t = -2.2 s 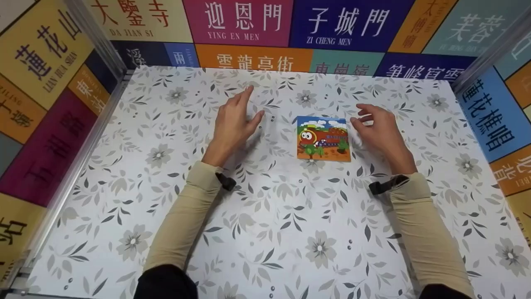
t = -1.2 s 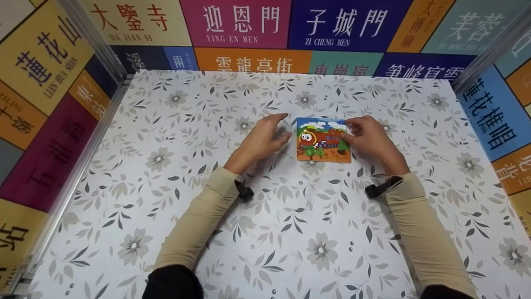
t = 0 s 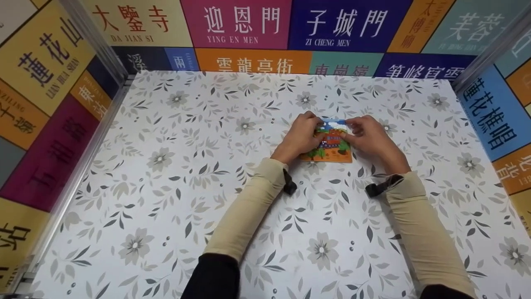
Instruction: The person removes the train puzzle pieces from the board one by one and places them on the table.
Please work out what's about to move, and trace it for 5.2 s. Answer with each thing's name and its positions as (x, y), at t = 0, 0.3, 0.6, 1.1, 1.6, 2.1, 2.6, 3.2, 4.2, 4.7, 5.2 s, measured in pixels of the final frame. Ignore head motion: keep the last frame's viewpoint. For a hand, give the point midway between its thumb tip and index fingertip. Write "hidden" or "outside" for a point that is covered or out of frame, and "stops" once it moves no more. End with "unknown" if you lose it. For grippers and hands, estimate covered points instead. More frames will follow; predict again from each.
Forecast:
puzzle corner piece with cloud and red train car: (339, 128) (339, 128) (339, 128) (339, 128) (339, 128) (339, 128) (338, 127) (337, 126) (333, 124) (319, 123) (284, 125)
left hand: (329, 125) (332, 124) (333, 123) (335, 124) (334, 123) (337, 123) (340, 124) (339, 124) (338, 118) (322, 118) (289, 119)

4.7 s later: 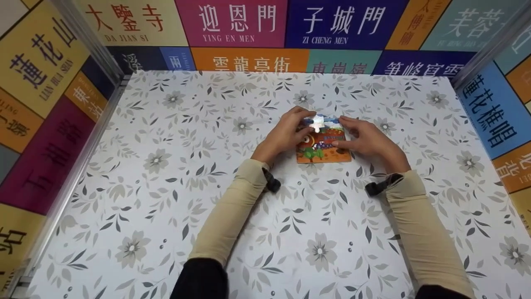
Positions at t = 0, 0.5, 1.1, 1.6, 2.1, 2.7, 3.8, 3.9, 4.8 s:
puzzle corner piece with cloud and red train car: (317, 123) (281, 125) (280, 129) (280, 129) (281, 127) (280, 126) hidden hidden (280, 125)
left hand: (320, 117) (287, 119) (282, 123) (282, 123) (283, 120) (283, 120) (311, 120) (316, 119) (322, 126)

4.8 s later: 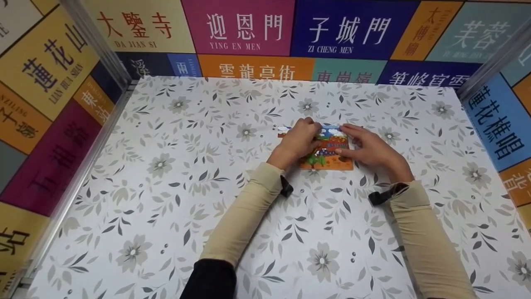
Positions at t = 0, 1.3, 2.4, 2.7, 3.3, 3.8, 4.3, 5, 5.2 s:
puzzle edge piece with sky and clouds: (325, 132) (325, 131) (327, 131) (326, 130) (311, 127) (292, 127) (275, 128) (267, 131) (267, 131)
left hand: (326, 134) (329, 130) (332, 136) (334, 132) (319, 123) (301, 124) (281, 124) (268, 126) (269, 127)

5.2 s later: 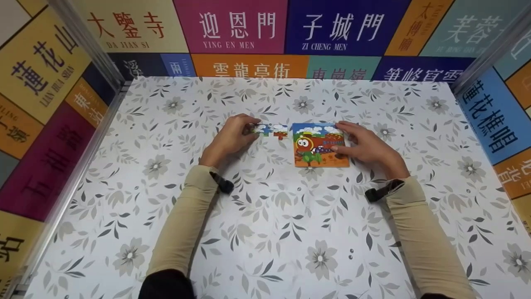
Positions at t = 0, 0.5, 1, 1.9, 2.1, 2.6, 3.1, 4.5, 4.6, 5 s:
puzzle corner piece with cloud and green hill: (301, 131) (301, 131) (301, 131) (301, 131) (301, 131) (301, 131) (305, 129) (297, 126) (293, 127) (280, 128)
left hand: (265, 126) (269, 125) (294, 127) (306, 131) (306, 133) (310, 131) (310, 130) (301, 122) (298, 122) (284, 124)

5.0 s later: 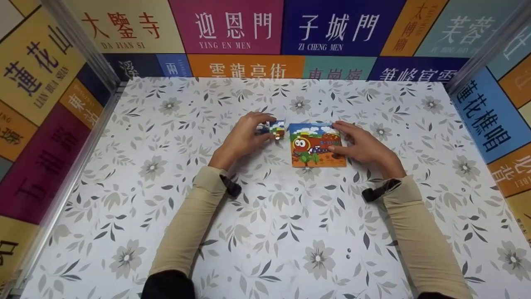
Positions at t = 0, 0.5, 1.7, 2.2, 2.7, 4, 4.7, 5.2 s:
puzzle corner piece with cloud and green hill: (276, 129) (261, 130) (242, 132) stops
left hand: (280, 124) (264, 125) (244, 128) (245, 125) (282, 130) (338, 141) stops

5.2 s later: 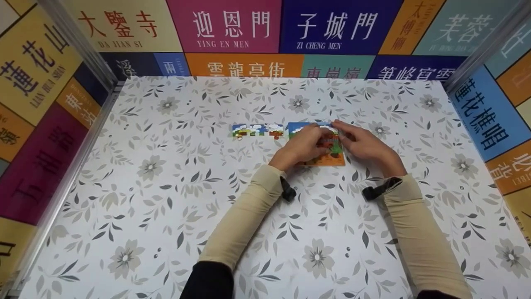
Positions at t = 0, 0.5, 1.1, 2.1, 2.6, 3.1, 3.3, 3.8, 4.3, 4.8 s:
puzzle edge piece with red train car and cactus: (333, 144) (332, 142) (328, 138) (290, 133) (279, 139) (276, 143) (276, 143) (277, 143) hidden hidden
left hand: (337, 139) (337, 140) (332, 137) (293, 130) (280, 137) (280, 141) (280, 141) (281, 141) (299, 140) (318, 141)

